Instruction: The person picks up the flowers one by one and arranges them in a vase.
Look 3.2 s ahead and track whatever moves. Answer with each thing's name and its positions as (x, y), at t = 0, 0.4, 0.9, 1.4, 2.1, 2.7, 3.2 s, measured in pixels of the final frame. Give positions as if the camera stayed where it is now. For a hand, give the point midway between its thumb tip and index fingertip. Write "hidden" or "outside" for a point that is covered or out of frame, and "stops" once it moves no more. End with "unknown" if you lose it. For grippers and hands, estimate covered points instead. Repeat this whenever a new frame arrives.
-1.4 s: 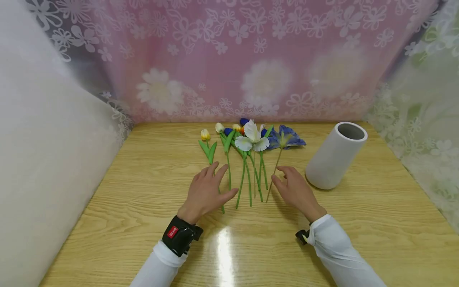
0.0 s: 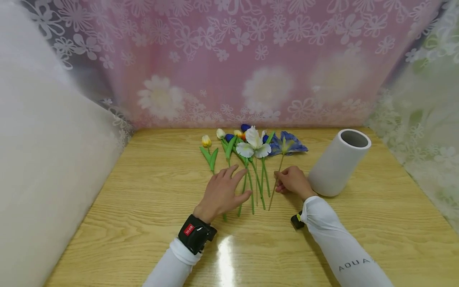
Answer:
blue iris flower: (284, 148) (285, 149) (291, 134) (299, 104) (348, 71) (433, 45) outside
left hand: (252, 181) (253, 182) (254, 173) (270, 162) (297, 148) (323, 139) (329, 139)
right hand: (279, 177) (279, 177) (283, 165) (288, 147) (319, 122) (371, 95) (407, 87)

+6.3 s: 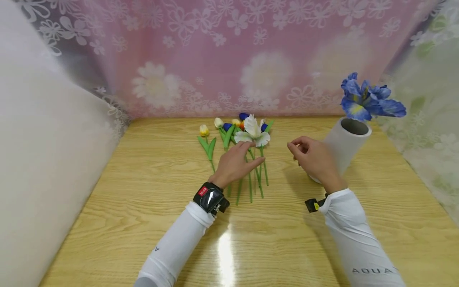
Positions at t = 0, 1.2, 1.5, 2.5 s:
white iris flower: (252, 135) (252, 135) (251, 136) (266, 112)
left hand: (263, 151) (242, 161) (240, 162) (249, 157)
right hand: (290, 146) (255, 157) (255, 157) (266, 144)

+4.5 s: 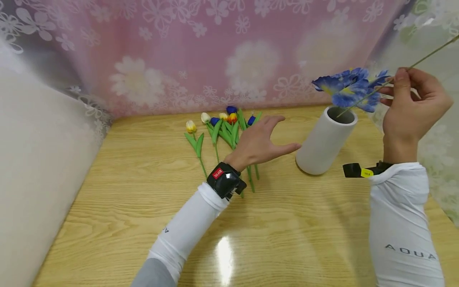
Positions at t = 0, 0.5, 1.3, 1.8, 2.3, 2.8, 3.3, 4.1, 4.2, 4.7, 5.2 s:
white iris flower: (439, 49) (425, 50) (403, 66) (374, 81) stops
blue tulip with protruding stem tip: (251, 123) (251, 123) (251, 123) (251, 123) (251, 123) (251, 123) (251, 123) (251, 123) (251, 123) (244, 135) (250, 124)
left hand: (294, 131) (289, 135) (283, 142) (279, 143) (266, 146) (252, 149) (243, 152) (228, 155) (227, 155) unknown
right hand: (401, 70) (380, 87) (363, 105) (367, 113) (327, 121) (287, 133) (266, 143) (253, 151) (252, 151) (254, 153) (260, 147)

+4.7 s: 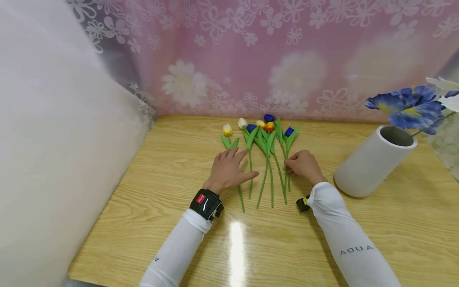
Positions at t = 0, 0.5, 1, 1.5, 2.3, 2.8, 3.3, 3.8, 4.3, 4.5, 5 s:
blue tulip with protruding stem tip: (288, 143) (296, 132) (317, 109) (363, 86) outside outside outside outside outside outside (457, 123)
right hand: (289, 163) (297, 158) (312, 144) (345, 129) (414, 110) outside outside (434, 124) (429, 129) (425, 133) (423, 136)

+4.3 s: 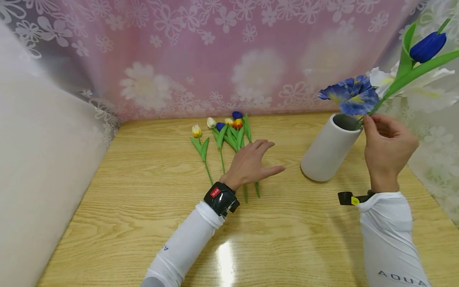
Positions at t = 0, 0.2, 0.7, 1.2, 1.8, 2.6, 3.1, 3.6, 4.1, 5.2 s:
blue tulip with protruding stem tip: (407, 75) (407, 81) (391, 108) (366, 119) stops
blue tulip with green leaves: (247, 128) (247, 128) (247, 128) (247, 128) (247, 128) (247, 128) (247, 128) (247, 128) (247, 129) (277, 85)
left hand: (281, 156) (279, 156) (274, 157) (264, 158) (252, 159) (240, 161) (233, 163) (230, 163) (228, 163) (238, 159)
right hand: (370, 116) (367, 119) (365, 122) (340, 128) (300, 141) (267, 154) (260, 158) (258, 158) (257, 160) (277, 138)

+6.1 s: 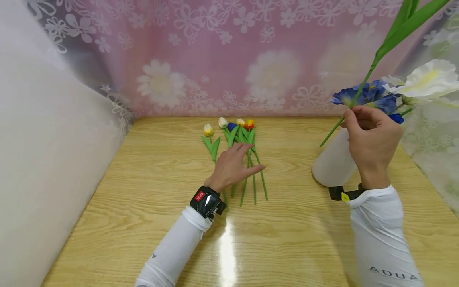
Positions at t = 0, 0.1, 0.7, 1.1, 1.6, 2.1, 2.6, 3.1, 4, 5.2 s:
blue tulip with green leaves: (394, 37) (400, 36) outside outside outside outside (383, 108) stops
left hand: (262, 156) (263, 156) (269, 156) (270, 156) (270, 159) (270, 160) (268, 161) (262, 161) (246, 163) (235, 163)
right hand: (351, 110) (356, 109) (397, 97) (407, 93) (404, 100) (398, 109) (403, 110) (376, 117) (285, 147) (257, 166)

